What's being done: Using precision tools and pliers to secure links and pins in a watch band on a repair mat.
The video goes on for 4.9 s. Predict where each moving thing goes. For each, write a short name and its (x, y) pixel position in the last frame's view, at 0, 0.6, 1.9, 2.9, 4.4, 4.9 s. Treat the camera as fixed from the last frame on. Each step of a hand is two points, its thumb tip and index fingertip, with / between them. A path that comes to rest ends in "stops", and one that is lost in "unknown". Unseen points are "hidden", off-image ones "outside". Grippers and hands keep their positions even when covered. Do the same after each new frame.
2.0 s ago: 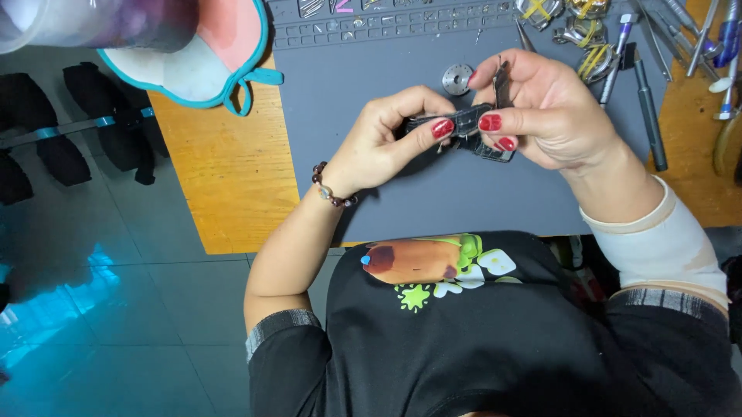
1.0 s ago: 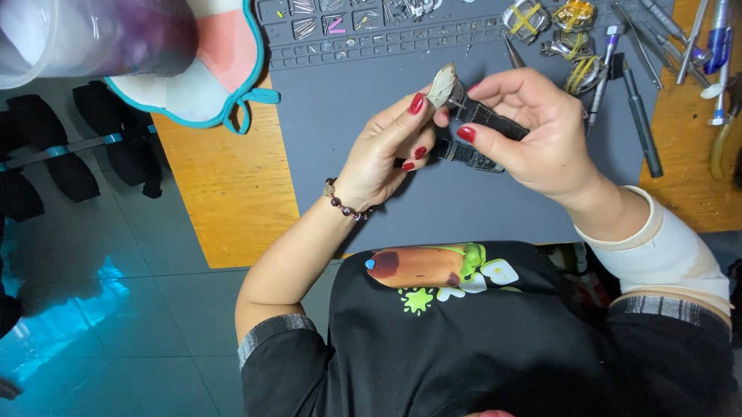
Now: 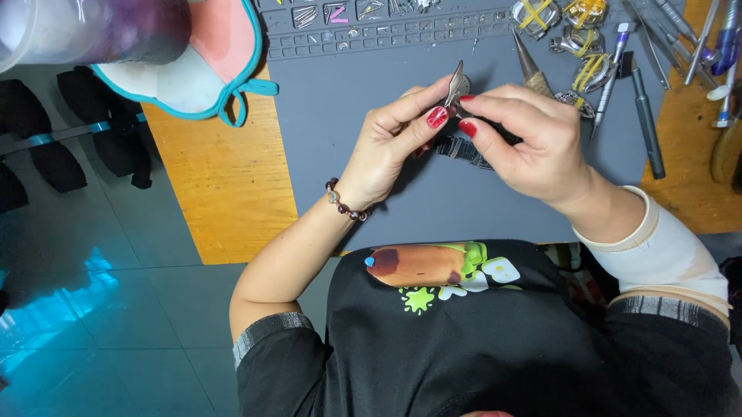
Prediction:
black leather watch strap: (457, 104) (449, 94) (462, 109) (456, 141) (455, 126) (459, 121)
left hand: (440, 119)/(452, 81) (421, 98)/(450, 83) (446, 127)/(454, 85) (433, 140)/(442, 142) (436, 135)/(441, 134) (444, 131)/(444, 131)
right hand: (467, 119)/(466, 103) (476, 114)/(467, 95) (466, 127)/(485, 92) (461, 151)/(456, 127) (471, 115)/(474, 121) (463, 121)/(465, 111)

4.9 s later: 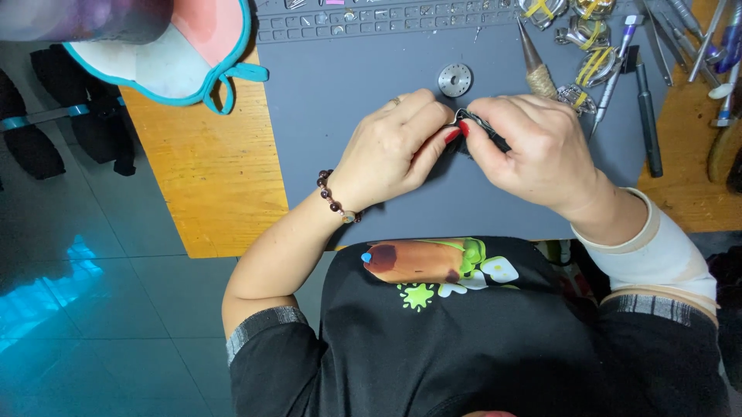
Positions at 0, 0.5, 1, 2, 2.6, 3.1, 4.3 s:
black leather watch strap: (466, 118) (462, 126) (470, 136) (472, 166) (466, 107) (458, 107) (381, 76)
left hand: (451, 129)/(450, 128) (444, 131)/(438, 134) (451, 133)/(440, 138) (464, 174)/(461, 174) (431, 101)/(446, 76) (456, 129)/(466, 89) (373, 39)/(386, 26)
right hand: (470, 117)/(473, 108) (499, 142)/(480, 102) (492, 135)/(468, 116) (487, 171)/(467, 146) (489, 119)/(502, 95) (471, 118)/(494, 106) (480, 160)/(491, 137)

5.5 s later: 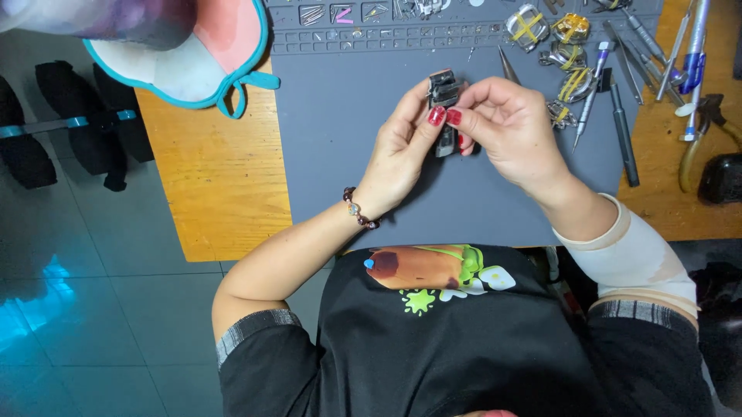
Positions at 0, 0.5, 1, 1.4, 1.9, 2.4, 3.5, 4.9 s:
black leather watch strap: (443, 110) (409, 88) (425, 84) (445, 97) (462, 155) (399, 67) (398, 48) (407, 57)
yellow rubber band: hidden hidden hidden (533, 73) (465, 152) (457, 80) (469, 68) (451, 76)
left hand: (437, 113)/(443, 75) (408, 76)/(417, 49) (429, 96)/(440, 67) (439, 109)/(459, 89) (463, 165)/(455, 159) (395, 79)/(419, 98) (406, 76)/(421, 70) (405, 79)/(426, 79)

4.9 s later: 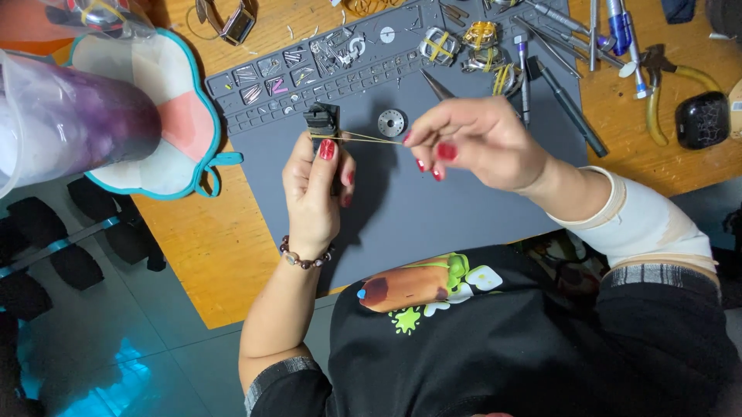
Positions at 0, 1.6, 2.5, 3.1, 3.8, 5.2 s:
black leather watch strap: (323, 127) (352, 156) (321, 147) (341, 139) (382, 150) (408, 217)
yellow rubber band: hidden hidden hidden (437, 52) (430, 128) (407, 207)
left hand: (326, 146)/(347, 138) (364, 166)/(322, 133) (326, 150)/(345, 133) (340, 150)/(364, 138) (380, 168)/(378, 144) (392, 227)/(396, 238)
right hand: (441, 145)/(409, 136) (394, 173)/(387, 132) unknown

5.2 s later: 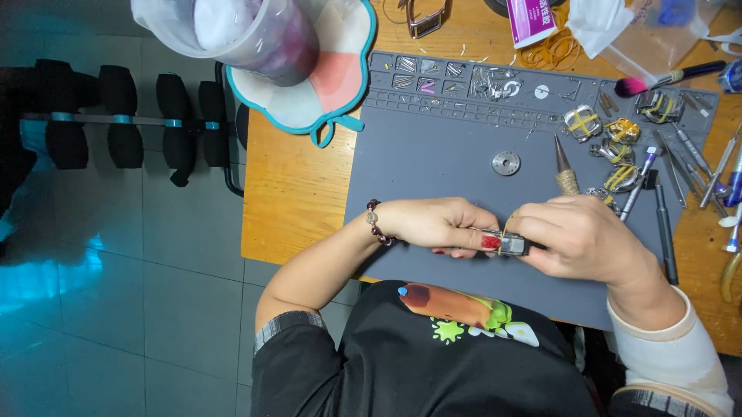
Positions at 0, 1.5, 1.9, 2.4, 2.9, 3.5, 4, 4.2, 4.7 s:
black leather watch strap: (504, 243) (513, 179) (481, 150) (483, 154) (483, 171) (489, 191) (491, 194) (486, 195) (507, 176)
yellow rubber band: (503, 235) hidden (524, 178) (551, 188) (548, 183) (561, 200) (563, 197) (563, 202) (505, 175)
left hand: (491, 244)/(484, 256) (492, 197)/(492, 187) (477, 163)/(484, 164) (477, 166)/(489, 171) (490, 187)/(489, 172) (493, 198)/(494, 185) (491, 201)/(492, 183) (486, 202)/(477, 192) (481, 184)/(486, 166)
right hand: (522, 232)/(517, 232) (518, 265)/(519, 200) (531, 222)/(529, 200) (575, 241)/(553, 222) (706, 173)/(591, 142) (674, 216)/(563, 143) (657, 234)/(561, 144) (617, 258)/(554, 159) (506, 260)/(514, 206)

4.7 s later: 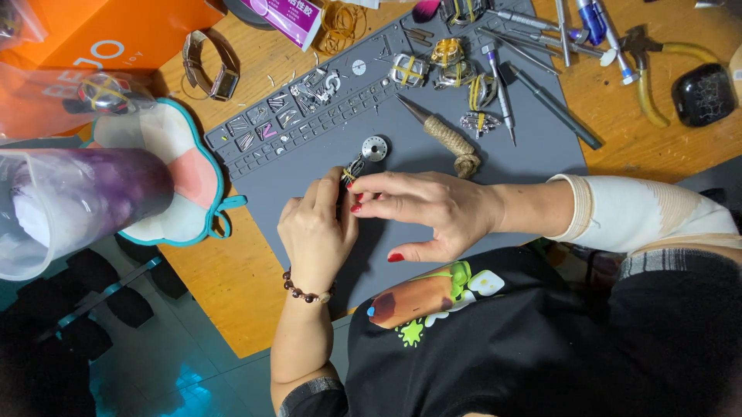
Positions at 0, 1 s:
black leather watch strap: (351, 176) (378, 198)
yellow rubber band: (349, 177) (382, 195)
left hand: (349, 189)/(340, 172) (386, 218)/(376, 214)
right hand: (390, 255)/(355, 211) (388, 191)/(384, 198)

